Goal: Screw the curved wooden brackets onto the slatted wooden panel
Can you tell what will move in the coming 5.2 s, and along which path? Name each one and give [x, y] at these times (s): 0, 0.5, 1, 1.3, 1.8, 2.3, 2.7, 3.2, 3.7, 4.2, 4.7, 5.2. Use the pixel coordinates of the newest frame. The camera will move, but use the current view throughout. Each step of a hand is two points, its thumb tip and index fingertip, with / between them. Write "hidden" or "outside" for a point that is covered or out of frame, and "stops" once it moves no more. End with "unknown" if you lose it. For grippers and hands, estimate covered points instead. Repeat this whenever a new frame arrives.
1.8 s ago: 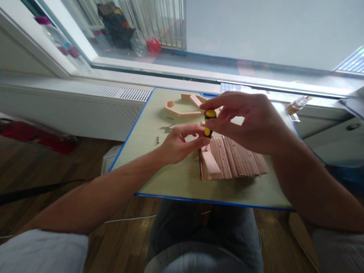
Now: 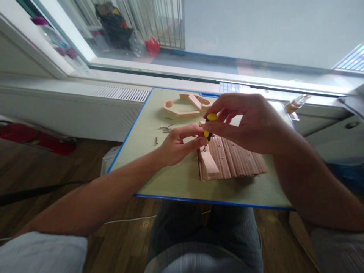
left hand: [208, 142]/[212, 134] [210, 146]/[210, 136] [208, 142]/[211, 135] [209, 145]/[207, 138] [207, 144]/[207, 136] [207, 146]/[206, 137] [210, 148]/[207, 141] [207, 144]/[210, 138] stops
right hand: [203, 129]/[210, 127] [197, 128]/[212, 122] [204, 125]/[205, 123] [199, 127]/[210, 121] [202, 125]/[202, 116] [199, 128]/[206, 120] [196, 129]/[206, 119] [203, 124]/[201, 121] [198, 129]/[211, 122] [204, 124]/[203, 121] [198, 131]/[206, 121] [202, 122]/[203, 123]

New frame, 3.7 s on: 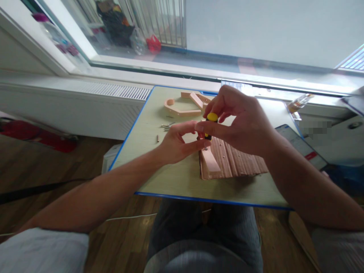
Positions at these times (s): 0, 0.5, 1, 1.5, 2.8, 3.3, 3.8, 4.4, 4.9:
right hand: [199, 127]/[212, 121] [205, 122]/[204, 120] [199, 130]/[208, 120] [203, 121]/[204, 121] [204, 123]/[198, 118] [195, 132]/[205, 120] [201, 125]/[198, 119] [192, 133]/[202, 120] [199, 127]/[196, 123]

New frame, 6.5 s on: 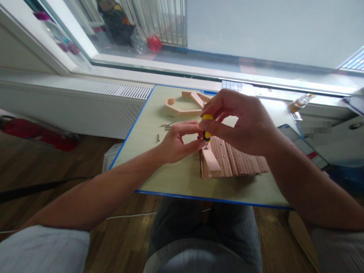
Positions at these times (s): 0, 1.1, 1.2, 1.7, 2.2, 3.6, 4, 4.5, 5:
right hand: [201, 125]/[206, 121] [204, 121]/[206, 123] [202, 123]/[205, 122] [199, 125]/[203, 114] [202, 124]/[206, 122] [197, 128]/[209, 125] [201, 127]/[207, 120] [213, 123]/[207, 122] [212, 121]/[204, 122]

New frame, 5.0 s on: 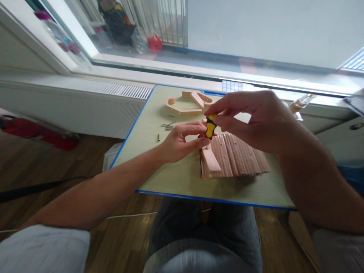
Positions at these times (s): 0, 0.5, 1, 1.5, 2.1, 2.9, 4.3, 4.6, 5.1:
right hand: [214, 121]/[206, 121] [206, 128]/[219, 127] [203, 126]/[214, 120] [208, 122]/[208, 125] [203, 125]/[212, 122] [209, 124]/[214, 124] [205, 125]/[218, 125] [200, 126]/[218, 122] [209, 123]/[210, 124]

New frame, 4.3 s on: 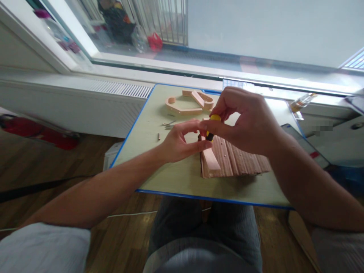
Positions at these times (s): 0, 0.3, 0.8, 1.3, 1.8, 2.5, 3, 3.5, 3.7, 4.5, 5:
yellow and black screwdriver: [212, 128] [214, 128] [212, 127] [210, 129] [213, 128] [212, 131] [211, 129] [210, 129] [211, 129] [217, 132] [222, 132]
slatted wooden panel with curved bracket: [232, 153] [232, 153] [232, 153] [232, 153] [232, 153] [232, 153] [232, 153] [232, 153] [232, 162] [236, 153] [236, 154]
left hand: [211, 148]/[211, 137] [211, 149]/[210, 138] [210, 144]/[212, 137] [211, 149]/[212, 132] [210, 146]/[213, 136] [211, 149]/[211, 134] [209, 145]/[213, 137] [212, 148]/[209, 139] [212, 148]/[208, 139] [204, 155]/[208, 142] [203, 150]/[210, 141]
right hand: [204, 125]/[217, 124] [199, 125]/[217, 122] [208, 123]/[209, 124] [197, 126]/[215, 124] [208, 126]/[203, 119] [195, 128]/[214, 124] [213, 126]/[207, 122] [205, 125]/[206, 123] [204, 126]/[207, 123] [214, 130]/[218, 123] [217, 138]/[208, 131]

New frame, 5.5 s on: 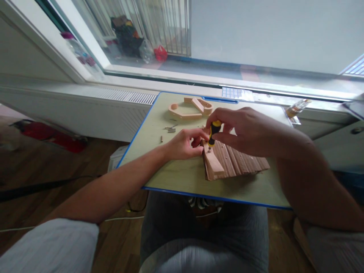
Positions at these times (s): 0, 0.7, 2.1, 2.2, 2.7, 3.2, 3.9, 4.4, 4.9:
left hand: [202, 149]/[206, 144] [207, 155]/[205, 147] [207, 157]/[206, 147] [207, 157]/[204, 149] [208, 157]/[211, 144] [208, 158]/[213, 142] stops
right hand: [214, 133]/[210, 131] [221, 139]/[212, 138] [216, 138]/[218, 137] [218, 137]/[220, 138] [210, 138]/[224, 139] [211, 136]/[225, 138] [210, 135]/[217, 138] [222, 142]/[218, 141] [221, 137]/[222, 141]

